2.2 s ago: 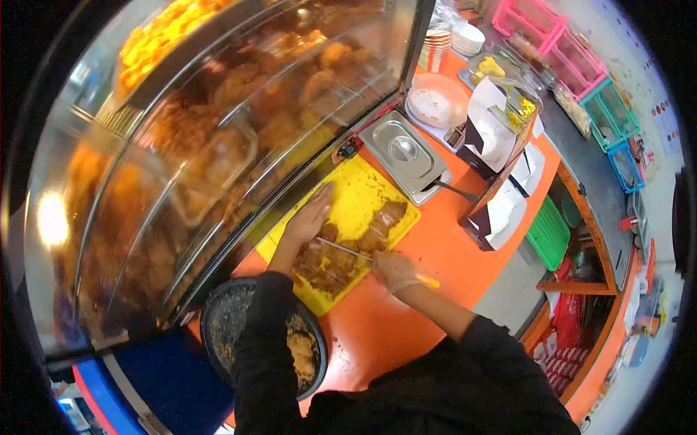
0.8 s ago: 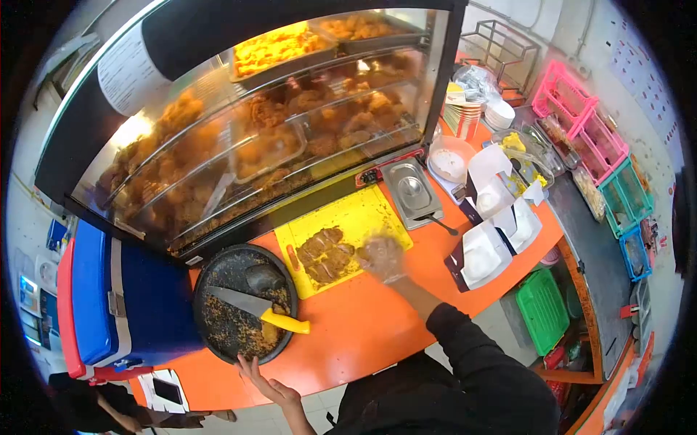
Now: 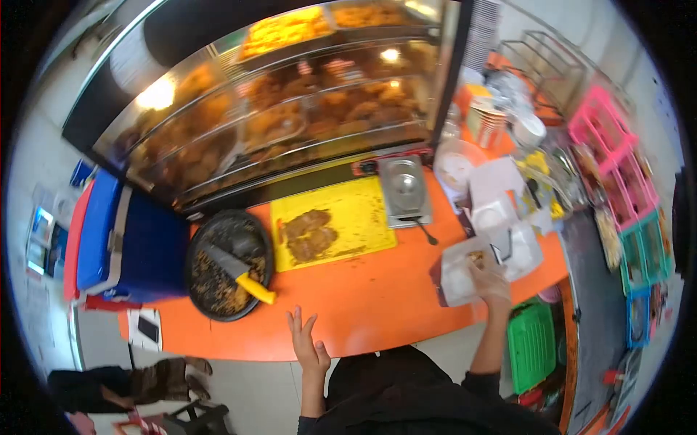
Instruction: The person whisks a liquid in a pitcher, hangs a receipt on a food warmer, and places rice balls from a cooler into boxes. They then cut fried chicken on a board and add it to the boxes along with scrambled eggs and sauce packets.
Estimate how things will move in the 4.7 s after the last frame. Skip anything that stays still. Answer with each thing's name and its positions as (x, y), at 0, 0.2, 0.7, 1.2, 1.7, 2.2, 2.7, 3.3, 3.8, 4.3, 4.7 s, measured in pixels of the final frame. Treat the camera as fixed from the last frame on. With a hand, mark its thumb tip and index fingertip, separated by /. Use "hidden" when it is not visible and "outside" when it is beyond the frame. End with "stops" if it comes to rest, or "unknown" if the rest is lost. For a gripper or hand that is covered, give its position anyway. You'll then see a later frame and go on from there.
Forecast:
sliced fried chicken portion: (313, 244) (313, 244) (320, 243) (496, 230) (534, 238) (521, 241) (526, 246) stops
sliced fried chicken portion: (306, 223) (306, 223) (306, 223) (306, 223) (306, 223) (306, 223) (306, 223) (315, 232) (505, 202) (505, 212) (505, 212)
left hand: (318, 340)/(309, 316) (287, 346)/(282, 324) (235, 332)/(234, 318) (280, 315)/(276, 297) (368, 308)/(355, 292) (360, 319)/(348, 304) (289, 322)/(290, 309) (265, 305)/(266, 293) (379, 297)/(370, 287) (397, 309)/(385, 298) (241, 275)/(236, 264)
right hand: (475, 267)/(481, 263) (418, 301)/(410, 273) (309, 250)/(321, 230) (489, 216)/(509, 197) (532, 234)/(533, 238) (532, 235)/(534, 242) (316, 257)/(300, 232) (306, 241)/(309, 231) (509, 205)/(501, 200) (517, 198)/(506, 194) (353, 168)/(340, 161)

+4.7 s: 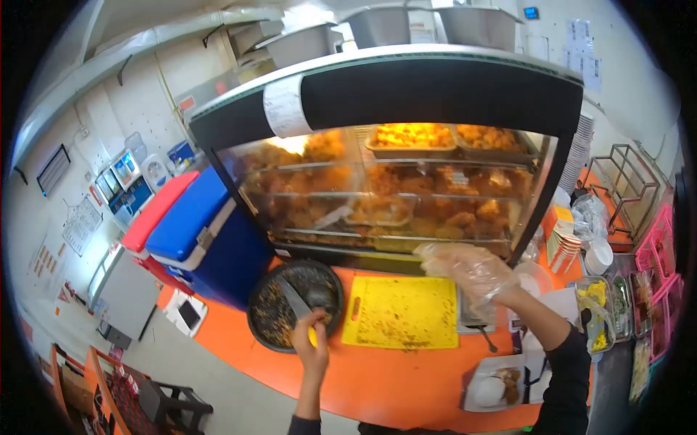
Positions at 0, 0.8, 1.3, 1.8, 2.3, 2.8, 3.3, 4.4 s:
white paper receipt: (285, 107) (412, 369) (458, 414) (468, 421) stops
black plastic scoop: (586, 319) (586, 319) (586, 319) (586, 319) (587, 316) (583, 307) (583, 300) (594, 287)
left hand: (320, 324)/(320, 314) (413, 381)/(413, 352) (455, 429)/(460, 418) (565, 429)/(566, 416) (603, 371)/(602, 354) (582, 336)/(579, 321) stops
right hand: (443, 280)/(434, 269) (575, 400)/(565, 393) (495, 409)/(492, 402) (618, 389)/(618, 365) (590, 328)/(592, 317) (584, 315)/(587, 297) (584, 306)/(591, 287) (594, 296)/(596, 281)

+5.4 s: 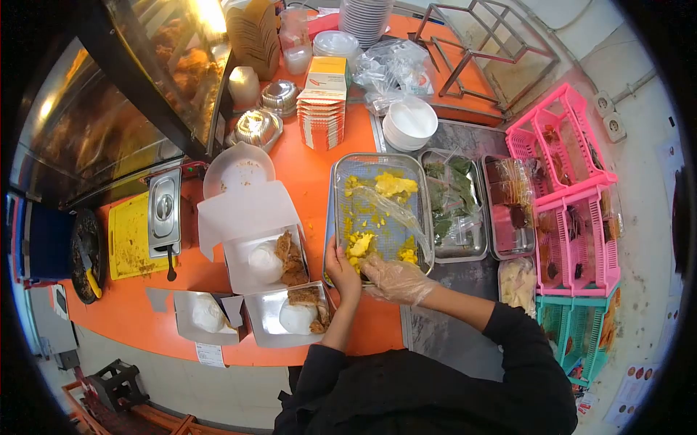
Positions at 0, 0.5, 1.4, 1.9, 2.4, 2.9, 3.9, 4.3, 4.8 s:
black plastic scoop: (368, 264) (411, 262) (257, 335) (342, 310) (388, 216) (376, 206) (367, 252) (360, 255) (365, 258)
metal mesh tray of scrambled eggs: (381, 215) (376, 225) (355, 238) (355, 238) (386, 223) (385, 215) (379, 217) stops
scoop of scrambled egg: (362, 246) (413, 256) (264, 326) (270, 320) stops
left hand: (338, 247)/(335, 236) (357, 261)/(342, 239) (255, 374)/(252, 359) (317, 390)/(319, 372) (372, 294)/(377, 275) (373, 290)/(380, 275) (355, 281)/(346, 273) stops
right hand: (369, 283)/(369, 265) (404, 260)/(404, 259) (266, 350)/(245, 332) (336, 332)/(338, 308) (389, 238)/(401, 208) (380, 224)/(382, 204) (377, 267)/(381, 253) (366, 269)/(366, 256) (369, 290)/(376, 269)

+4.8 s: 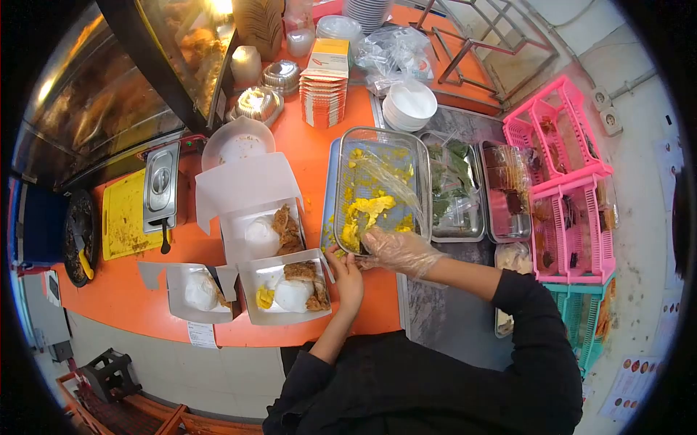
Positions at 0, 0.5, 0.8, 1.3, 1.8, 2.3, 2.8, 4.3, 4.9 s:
black plastic scoop: (365, 231) (355, 217) (363, 232) (400, 236) (236, 227) (231, 240) (388, 206) (362, 210) (359, 237)
metal mesh tray of scrambled eggs: (382, 195) (382, 193) (381, 191) (378, 193) (370, 188) (371, 184) (382, 189) (379, 195) (379, 195)
scoop of scrambled egg: hidden hidden hidden (400, 241) (245, 236) (239, 260) stops
left hand: (349, 254)/(340, 246) (350, 251)/(341, 244) (349, 251)/(340, 245) (348, 250)/(338, 243) (360, 266)/(356, 255) (382, 271)/(383, 262) (364, 256)/(356, 255) (349, 251)/(352, 253) (348, 253)/(352, 250)
right hand: (368, 264)/(376, 242) (358, 231)/(363, 218) (364, 250)/(368, 232) (399, 256)/(397, 230) (243, 241)/(241, 220) (249, 255)/(232, 228) (386, 221)/(400, 199) (363, 218)/(365, 215) (367, 248)/(371, 233)

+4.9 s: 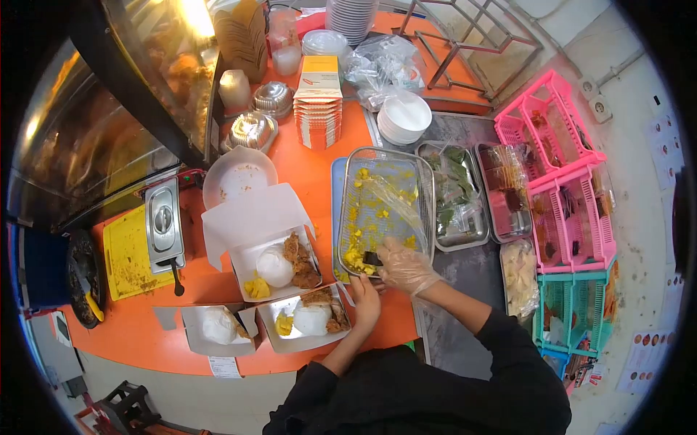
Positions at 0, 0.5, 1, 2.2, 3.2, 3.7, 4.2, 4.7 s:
black plastic scoop: (371, 258) (390, 270) (409, 239) (445, 249) hidden hidden hidden (372, 243)
scoop of scrambled egg: (359, 259) (380, 269) (400, 254) (208, 332) stops
left hand: (362, 273)/(364, 270) (361, 279)/(365, 280) (372, 341)/(375, 333) (184, 370)/(179, 363) (184, 397)/(181, 392) (179, 383)/(178, 377) (219, 354)/(191, 326) (220, 379)/(195, 370)
right hand: (380, 267)/(382, 252) (398, 283)/(402, 268) (395, 254)/(390, 253) (385, 299)/(423, 283) (188, 377)/(186, 369) (191, 354)/(186, 348) (297, 350)/(297, 350) (413, 330)/(413, 324)

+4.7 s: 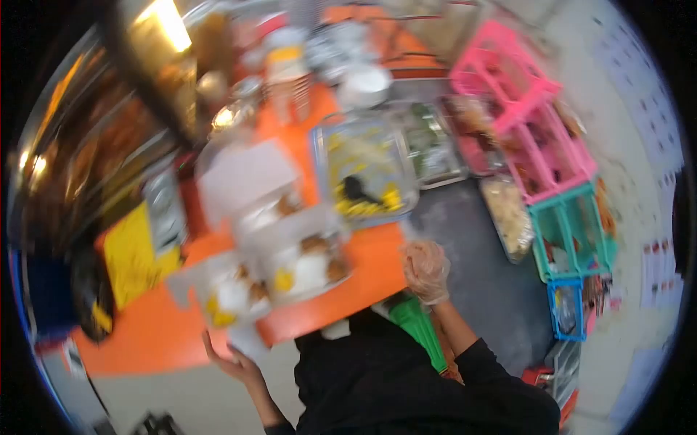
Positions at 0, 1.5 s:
left hand: (228, 340)/(202, 335) (397, 271)/(391, 261)
right hand: (410, 253)/(408, 245) (430, 176)/(425, 161)

